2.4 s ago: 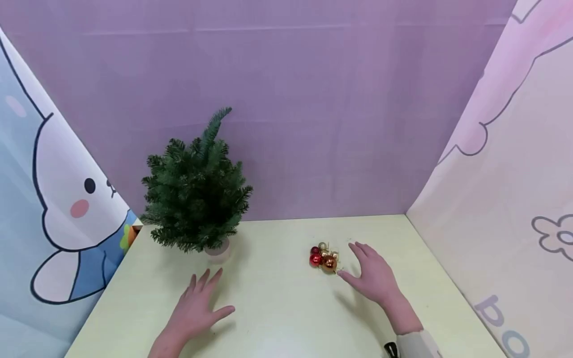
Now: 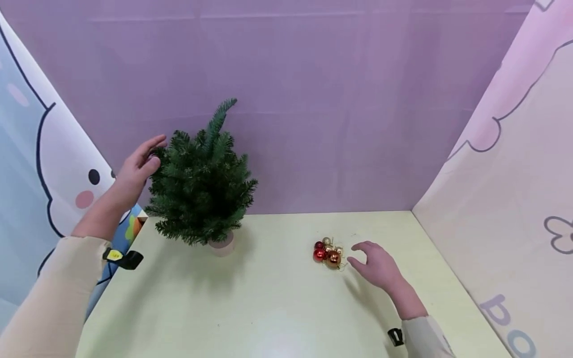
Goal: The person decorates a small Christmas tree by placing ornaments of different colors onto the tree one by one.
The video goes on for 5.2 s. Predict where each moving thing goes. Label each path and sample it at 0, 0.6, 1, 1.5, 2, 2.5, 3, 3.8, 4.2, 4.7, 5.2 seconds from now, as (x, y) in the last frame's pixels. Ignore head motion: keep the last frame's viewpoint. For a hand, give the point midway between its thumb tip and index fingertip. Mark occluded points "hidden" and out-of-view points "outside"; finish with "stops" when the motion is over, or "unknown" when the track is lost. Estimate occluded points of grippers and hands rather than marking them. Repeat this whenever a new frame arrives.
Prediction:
small gold ball ornament: (338, 251) (338, 251) (338, 251) (338, 249) (341, 246) (344, 246) (345, 244) (337, 230) (321, 218) (298, 207) (263, 206)
left hand: (157, 145) (160, 148) (164, 150) (162, 151) stops
right hand: (348, 255) (346, 253) (344, 251) (338, 251) (338, 248) (341, 248) (344, 247) (333, 233) (318, 221) (295, 211) (265, 209)

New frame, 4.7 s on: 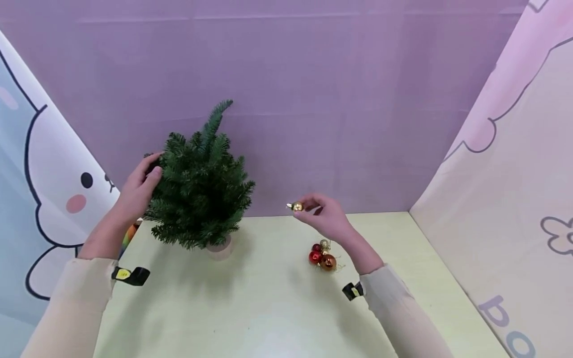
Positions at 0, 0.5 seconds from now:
small gold ball ornament: (297, 207) (267, 206)
right hand: (294, 211) (264, 209)

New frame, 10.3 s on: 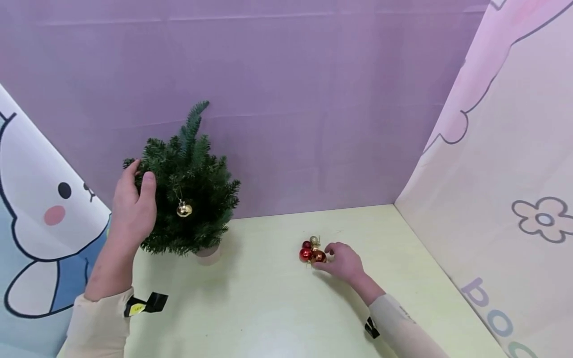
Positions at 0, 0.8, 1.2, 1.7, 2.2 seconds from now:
large copper ball ornament: (320, 257) (320, 257) (323, 250) (323, 249) (326, 241)
right hand: (318, 260) (321, 259) (322, 255) (323, 250) (324, 243)

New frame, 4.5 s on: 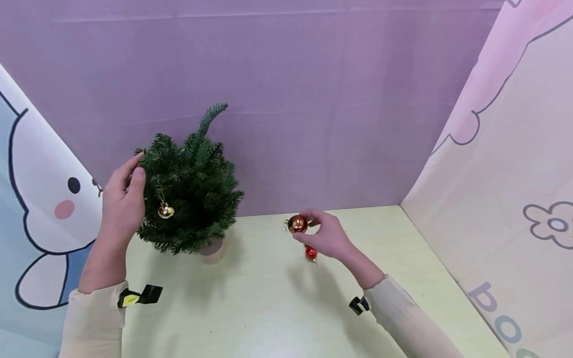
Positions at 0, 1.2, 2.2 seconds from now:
large copper ball ornament: (298, 225) (240, 193) (221, 181)
left hand: (137, 162) (138, 161) (183, 184)
right hand: (293, 228) (235, 196) (217, 183)

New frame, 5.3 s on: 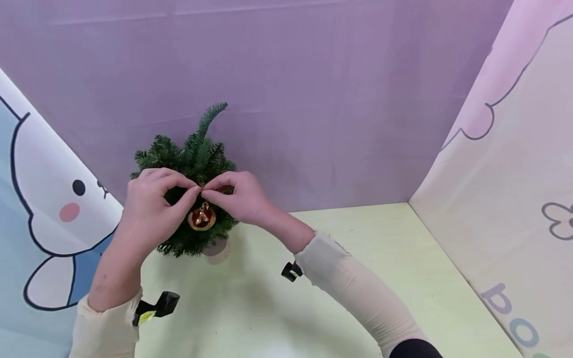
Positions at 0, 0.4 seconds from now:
large copper ball ornament: (201, 218) (207, 207)

